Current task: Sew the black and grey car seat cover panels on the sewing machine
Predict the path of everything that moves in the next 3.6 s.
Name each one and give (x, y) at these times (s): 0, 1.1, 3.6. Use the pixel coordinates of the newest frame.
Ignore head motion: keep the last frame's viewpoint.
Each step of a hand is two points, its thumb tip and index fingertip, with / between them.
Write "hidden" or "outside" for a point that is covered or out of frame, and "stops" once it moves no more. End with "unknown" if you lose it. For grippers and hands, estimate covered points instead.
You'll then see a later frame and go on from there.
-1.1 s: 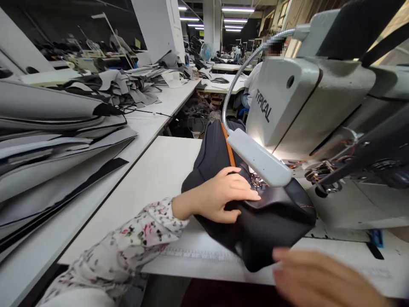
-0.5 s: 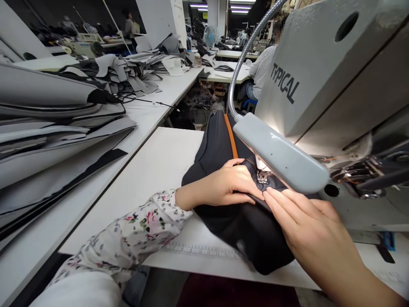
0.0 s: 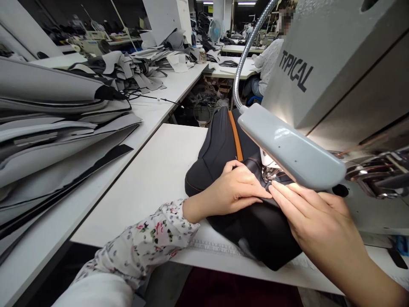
left hand: (261, 199)/(269, 198) (270, 197)/(279, 188) (298, 261)/(280, 203)
right hand: (292, 203)/(271, 190) (292, 185)/(274, 175) (295, 225)/(289, 205)

